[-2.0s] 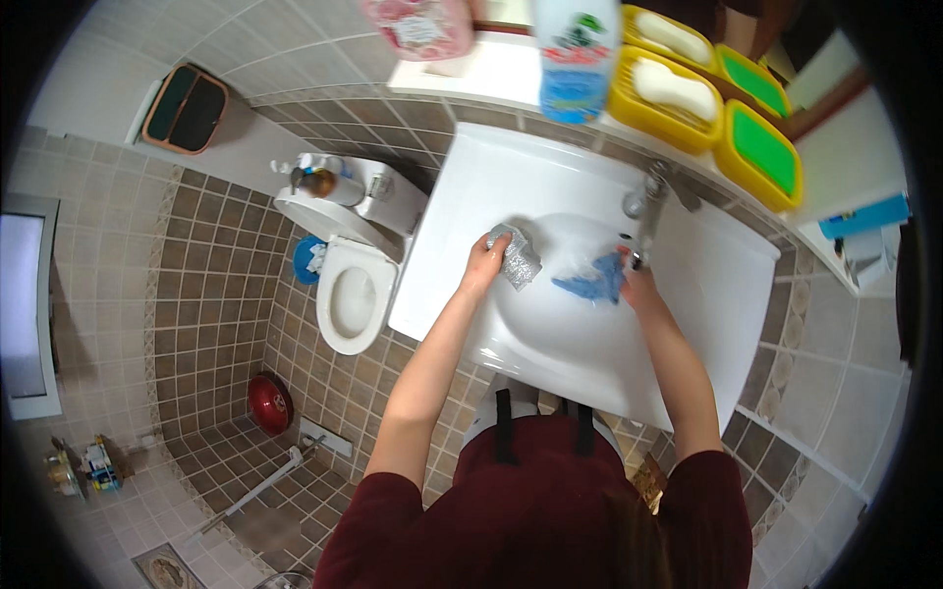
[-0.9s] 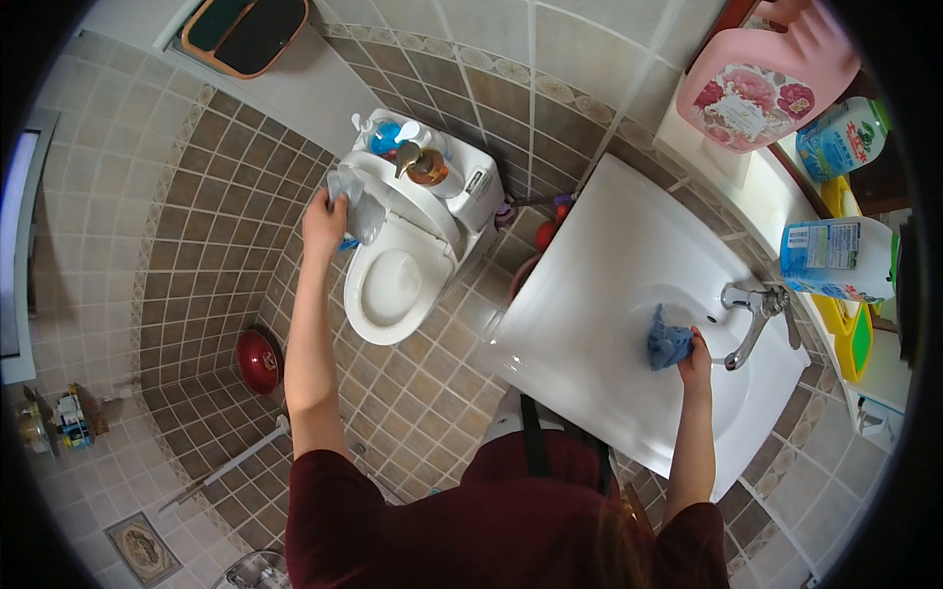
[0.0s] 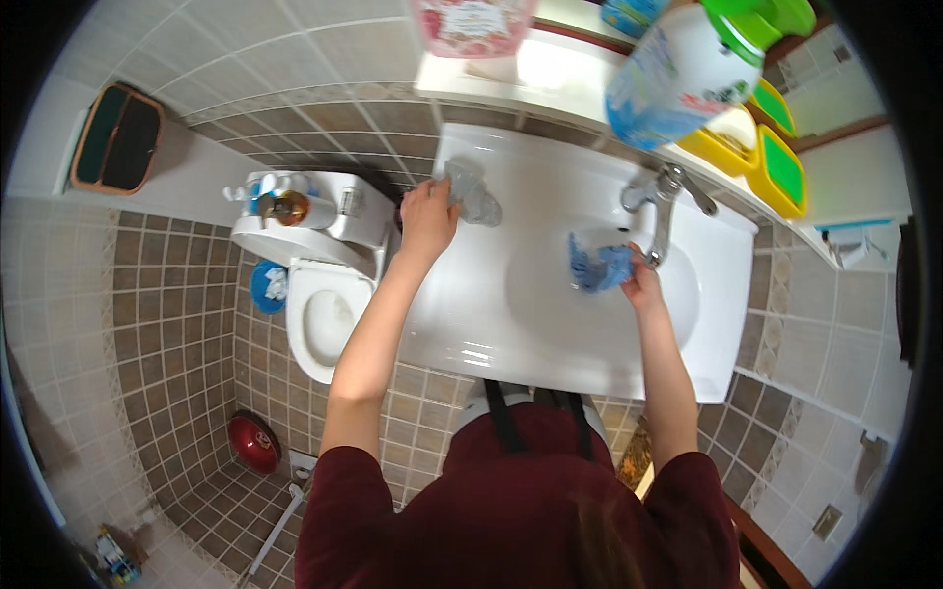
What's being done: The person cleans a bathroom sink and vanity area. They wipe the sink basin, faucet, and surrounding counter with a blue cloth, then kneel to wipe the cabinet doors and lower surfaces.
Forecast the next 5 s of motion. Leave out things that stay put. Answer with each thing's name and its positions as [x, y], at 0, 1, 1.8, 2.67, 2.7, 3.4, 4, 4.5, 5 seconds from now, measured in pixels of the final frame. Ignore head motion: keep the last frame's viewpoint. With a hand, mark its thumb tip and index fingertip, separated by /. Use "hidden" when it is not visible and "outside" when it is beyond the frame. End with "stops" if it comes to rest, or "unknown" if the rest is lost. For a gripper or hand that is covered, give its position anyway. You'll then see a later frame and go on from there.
blue cloth: [600, 267] [589, 282] [553, 285] [491, 318] [498, 321] [657, 354] [631, 277] [591, 267] [598, 274]
left hand: [451, 201]/[443, 181] [573, 267]/[584, 271] [520, 309]/[514, 291] [439, 370]/[436, 357] [448, 369]/[445, 356] [557, 366]/[553, 350] [571, 289]/[566, 281] [577, 244]/[592, 260] [592, 259]/[592, 260]
right hand: [629, 253]/[627, 243] [583, 302]/[586, 300] [555, 280]/[561, 278] [487, 388]/[487, 378] [499, 389]/[499, 380] [679, 408]/[685, 402] [617, 260]/[620, 261] [583, 270]/[587, 270] [609, 258]/[607, 255]

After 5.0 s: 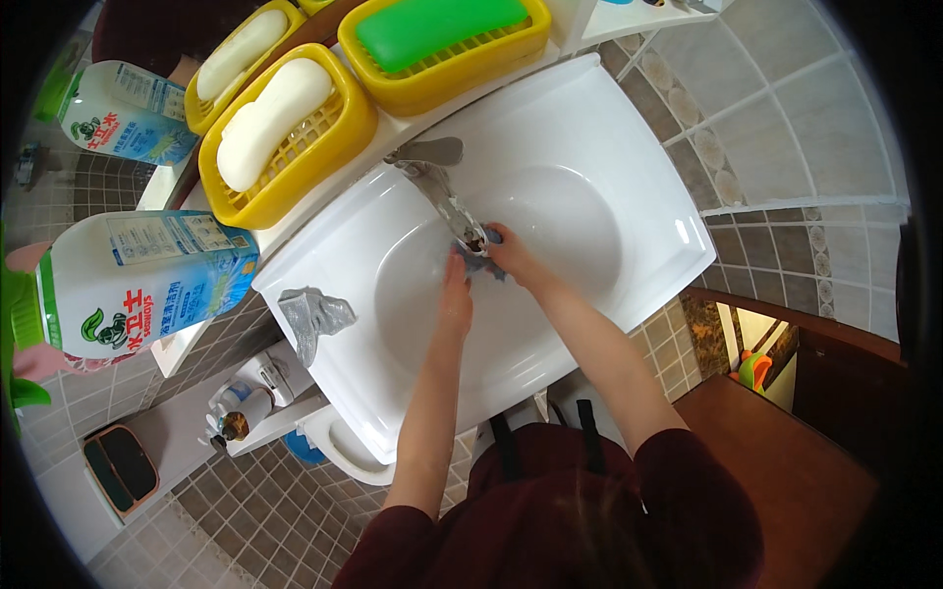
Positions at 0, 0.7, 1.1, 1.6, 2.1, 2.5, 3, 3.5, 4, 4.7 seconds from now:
blue cloth: [482, 258] [489, 279] [534, 233] [568, 238] [480, 261] [504, 253] [483, 261] [492, 270] [482, 282] hidden
left hand: [459, 257]/[467, 250] [470, 254]/[484, 251] [475, 269]/[470, 260] [497, 257]/[490, 242] [488, 273]/[473, 246] [496, 267]/[490, 241] [476, 245]/[471, 228] [491, 240]/[482, 231] [481, 271]/[478, 259] [482, 263]/[498, 252]
right hand: [476, 238]/[480, 228] [476, 247]/[488, 248] [535, 206]/[534, 222] [573, 210]/[566, 221] [470, 246]/[468, 237] [529, 237]/[533, 229] [491, 244]/[486, 242] [484, 189]/[467, 166] [515, 258]/[505, 257] [478, 281]/[477, 298]

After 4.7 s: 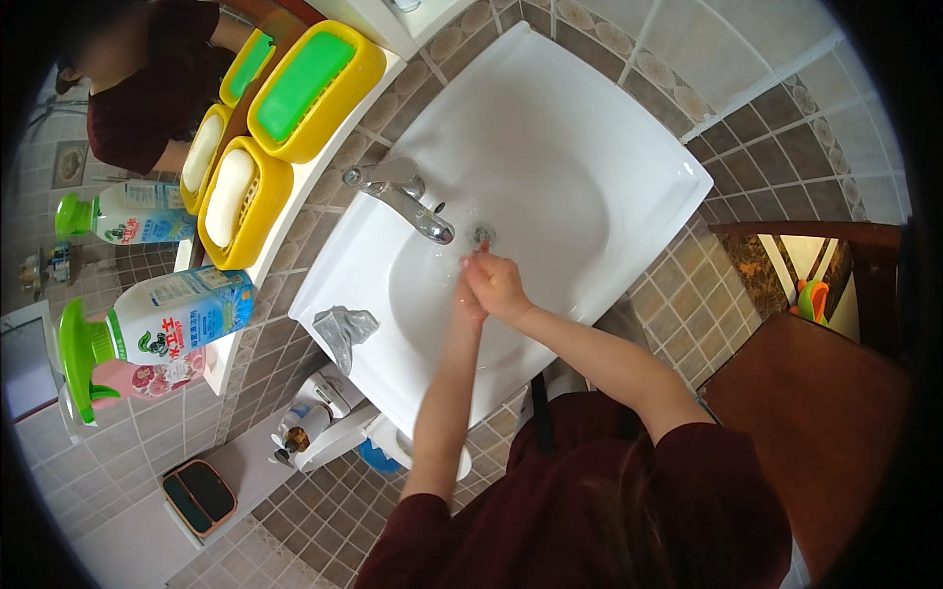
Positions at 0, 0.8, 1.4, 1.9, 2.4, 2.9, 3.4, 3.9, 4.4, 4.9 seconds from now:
blue cloth: hidden hidden [601, 302] [641, 329] [598, 307] [656, 250] [558, 332] [661, 220] [477, 381] [505, 393]
left hand: [472, 251]/[487, 238] [484, 268]/[487, 271] [600, 320]/[583, 317] [633, 350]/[614, 346] [602, 311]/[588, 297] [586, 318]/[575, 309] [553, 326]/[541, 326] [587, 298]/[580, 294] [529, 369]/[515, 377] [510, 379]/[497, 388]
right hand: [463, 268]/[468, 284] [446, 349]/[462, 344] [615, 309]/[610, 264] [659, 314]/[651, 299] [604, 312]/[607, 302] [649, 262]/[648, 244] [552, 350]/[549, 353] [662, 227]/[675, 213] [479, 384]/[474, 391] [501, 399]/[496, 407]

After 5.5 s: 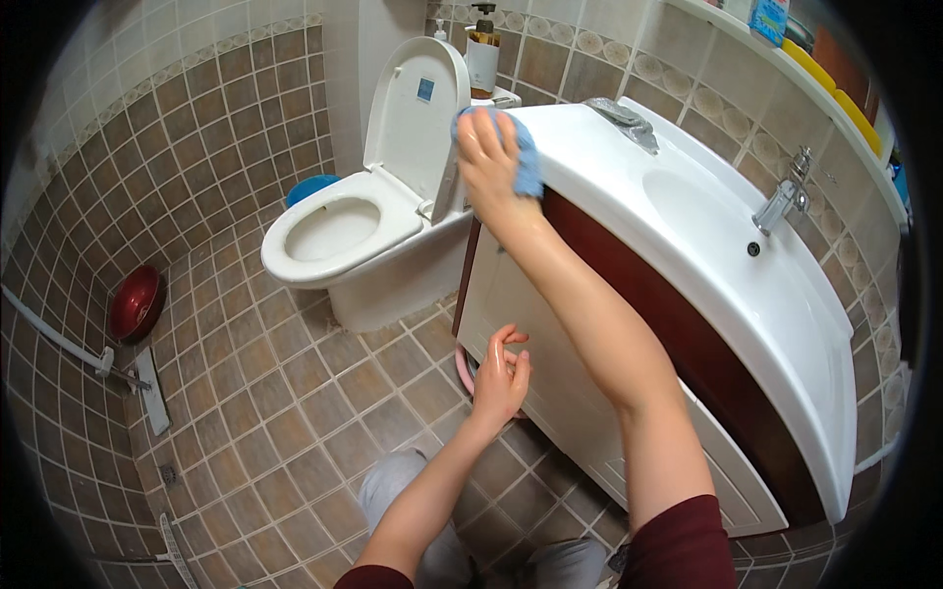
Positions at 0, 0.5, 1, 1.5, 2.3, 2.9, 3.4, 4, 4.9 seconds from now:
blue cloth: [504, 150] [502, 245] [597, 352] [568, 336] [539, 410] [477, 277] [666, 499] [719, 492] [681, 534]
left hand: [524, 355]/[513, 327] [462, 367]/[440, 339] [464, 375]/[442, 346] [492, 364]/[476, 335] [506, 384]/[495, 356] [471, 367]/[458, 340] [522, 380]/[517, 351] [571, 418]/[578, 391] [574, 430]/[583, 406]
right hand: [474, 160]/[473, 136] [493, 278]/[487, 245] [574, 382]/[571, 351] [551, 362]/[552, 341] [535, 424]/[524, 406] [476, 302]/[471, 276] [644, 490]/[651, 475] [698, 480]/[720, 468] [671, 512]/[673, 504]

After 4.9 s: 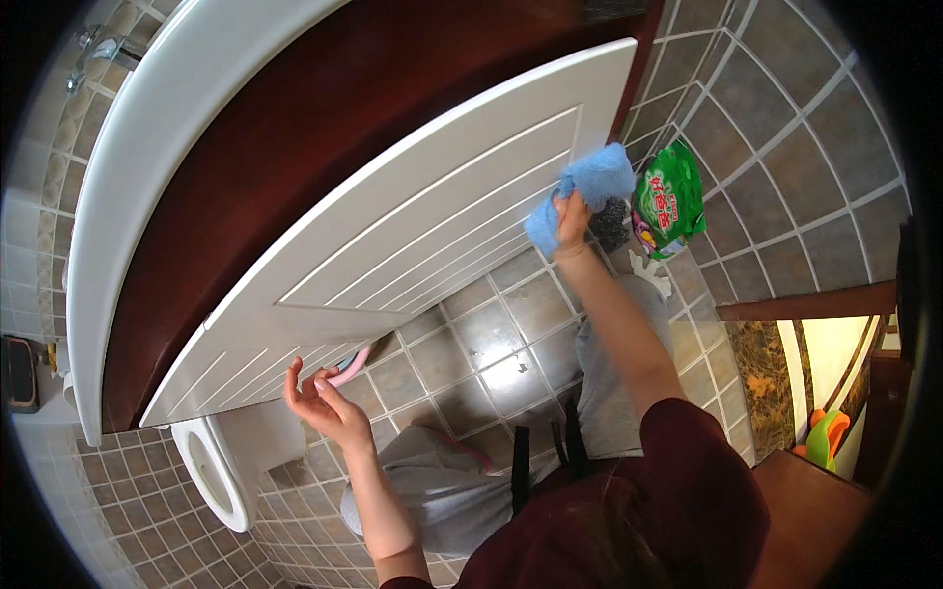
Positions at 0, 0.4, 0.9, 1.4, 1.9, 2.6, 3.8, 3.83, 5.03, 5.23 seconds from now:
blue cloth: [584, 191] [419, 311] [503, 262] [427, 96] [637, 9] [204, 449] [91, 291] [87, 324] [119, 409] [202, 372]
left hand: [318, 380]/[290, 367] [323, 373]/[294, 359] [310, 385]/[282, 372] [331, 352]/[301, 334] [343, 376]/[312, 361] [232, 470]/[215, 439] [129, 269]/[85, 275] [105, 313]/[83, 318] [127, 414]/[126, 398] [199, 378]/[200, 362]
right hand: [538, 203]/[530, 192] [426, 321]/[425, 317] [524, 247]/[541, 241] [366, 165]/[384, 85] [561, 22]/outside [226, 461]/[195, 454] [94, 46]/outside [107, 47]/outside [98, 414]/[84, 390] [96, 398]/[77, 375]

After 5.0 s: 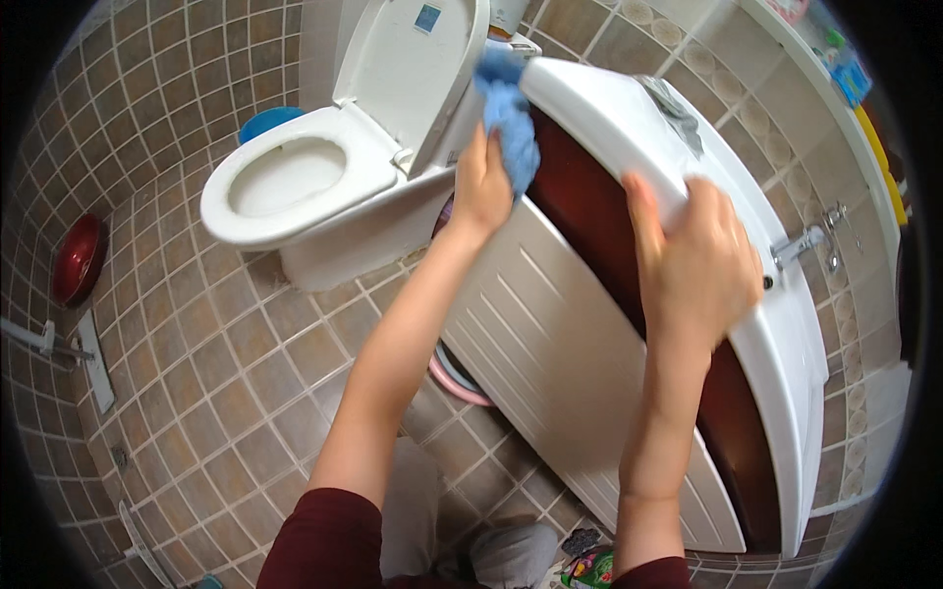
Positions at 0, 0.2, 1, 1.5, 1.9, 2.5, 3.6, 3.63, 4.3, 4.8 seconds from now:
blue cloth: [507, 121] [486, 235] [507, 246] [547, 183] [455, 296] [425, 297] [766, 273] [771, 279] [747, 343] [723, 354]
chrome faucet lever: [841, 221] [841, 221] [841, 221] [841, 221] [841, 221] [841, 221] [820, 256] [820, 257] [760, 274] [760, 274]
left hand: [506, 141]/[517, 139] [482, 232]/[495, 232] [520, 252]/[529, 254] [527, 204]/[550, 191] [458, 286]/[469, 293] [417, 286]/[417, 285] [779, 279]/[760, 289] [782, 286]/[766, 293] [777, 305]/[767, 306] [676, 315]/[668, 339]
right hand: [641, 192]/[695, 213] [657, 200]/[710, 211] [593, 169]/[679, 167] [667, 202]/[712, 181] [639, 186]/[678, 156] [553, 146]/[618, 140] [846, 261]/[830, 258] [846, 256]/[831, 251] [739, 321]/[706, 321] [758, 287]/[751, 300]

